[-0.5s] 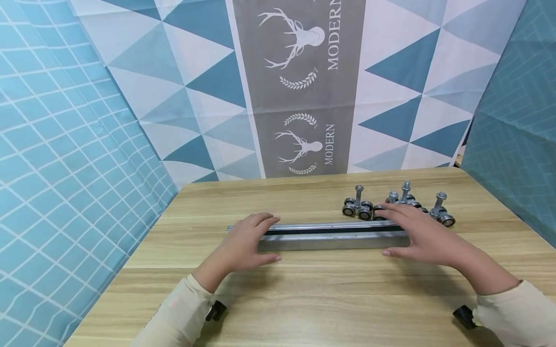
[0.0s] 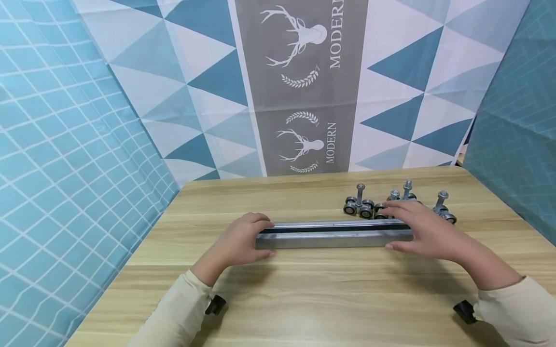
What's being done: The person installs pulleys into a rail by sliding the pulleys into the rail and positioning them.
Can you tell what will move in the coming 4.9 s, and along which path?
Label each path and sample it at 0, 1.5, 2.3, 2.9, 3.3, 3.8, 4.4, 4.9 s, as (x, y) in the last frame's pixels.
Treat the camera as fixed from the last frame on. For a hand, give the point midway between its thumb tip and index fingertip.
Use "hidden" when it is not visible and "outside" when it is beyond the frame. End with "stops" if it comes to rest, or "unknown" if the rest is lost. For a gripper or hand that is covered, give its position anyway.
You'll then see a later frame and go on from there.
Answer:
four-wheel metal pulley with bolt: (440, 210) (440, 210) (440, 210) (440, 210) (440, 210) (439, 213) (448, 218) (459, 225)
left hand: (268, 241) (259, 238) (252, 238) (247, 237) stops
right hand: (380, 231) (390, 226) (406, 211) (433, 198) (440, 194) (436, 198) (448, 201) (459, 209)

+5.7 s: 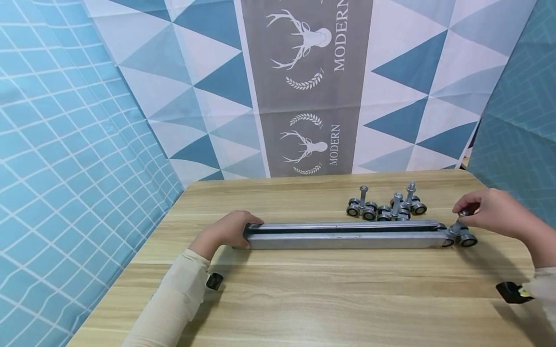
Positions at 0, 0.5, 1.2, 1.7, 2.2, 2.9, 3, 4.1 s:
four-wheel metal pulley with bolt: (457, 231) (454, 230) (445, 230) (439, 230) (436, 230) (427, 228) (423, 228) (401, 228)
right hand: (455, 218) (452, 217) (442, 218) (434, 219) (434, 220) (423, 221) (420, 221) (397, 221)

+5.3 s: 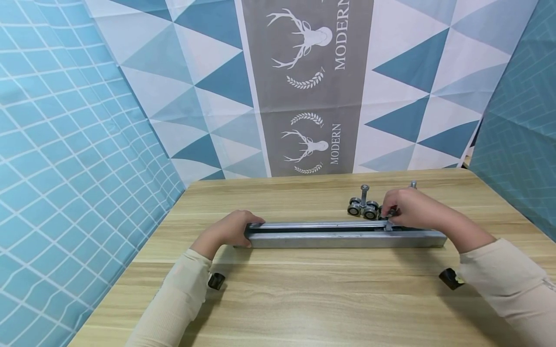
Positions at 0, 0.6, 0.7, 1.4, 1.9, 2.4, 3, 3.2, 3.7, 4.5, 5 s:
four-wheel metal pulley with bolt: (388, 227) (380, 228) (378, 228) (365, 228) (357, 228) (349, 228) (345, 228) (343, 228) (336, 228) (326, 228) (318, 229)
right hand: (383, 220) (374, 221) (373, 221) (359, 222) (351, 221) (342, 221) (338, 221) (334, 221) (328, 220) (317, 221) (310, 221)

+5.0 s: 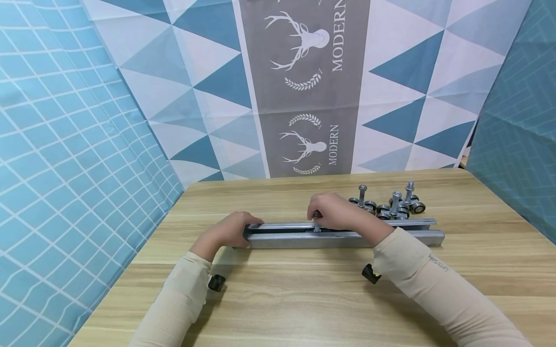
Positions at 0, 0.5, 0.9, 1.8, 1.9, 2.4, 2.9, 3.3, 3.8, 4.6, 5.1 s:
four-wheel metal pulley with bolt: (316, 228) (311, 228) (305, 229) (292, 229) (290, 229) (284, 230) (278, 230) (273, 230) (266, 231) (255, 230) (252, 229)
right hand: (308, 221) (302, 222) (297, 222) (281, 222) (280, 222) (272, 223) (265, 223) (260, 223) (253, 223) (243, 224) (239, 224)

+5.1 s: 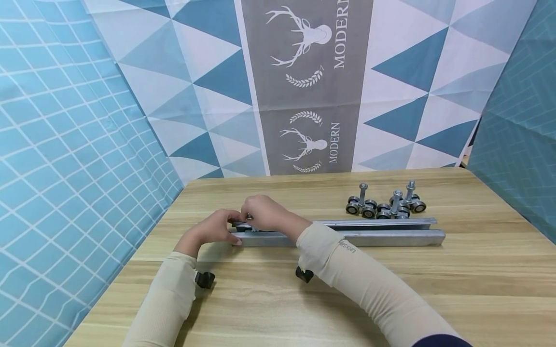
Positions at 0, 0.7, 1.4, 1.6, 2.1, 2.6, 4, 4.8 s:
right hand: (239, 222) (239, 223) (257, 227) (267, 230) (293, 230) (324, 220) (387, 198) (392, 199)

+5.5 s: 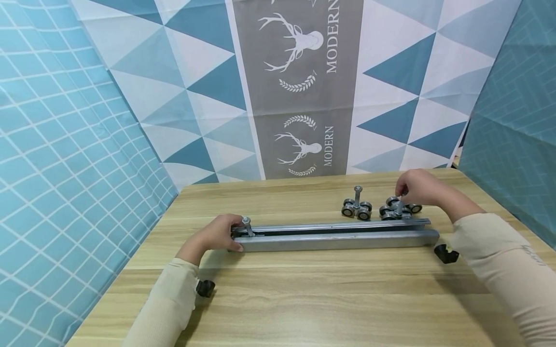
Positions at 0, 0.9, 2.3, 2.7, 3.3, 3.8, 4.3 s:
four-wheel metal pulley with bolt: (397, 211) (434, 214) (450, 230) (448, 230) (445, 229) (439, 230) (431, 229)
right hand: (398, 200) (434, 198) (449, 215) (448, 216) (444, 216) (437, 216) (428, 216)

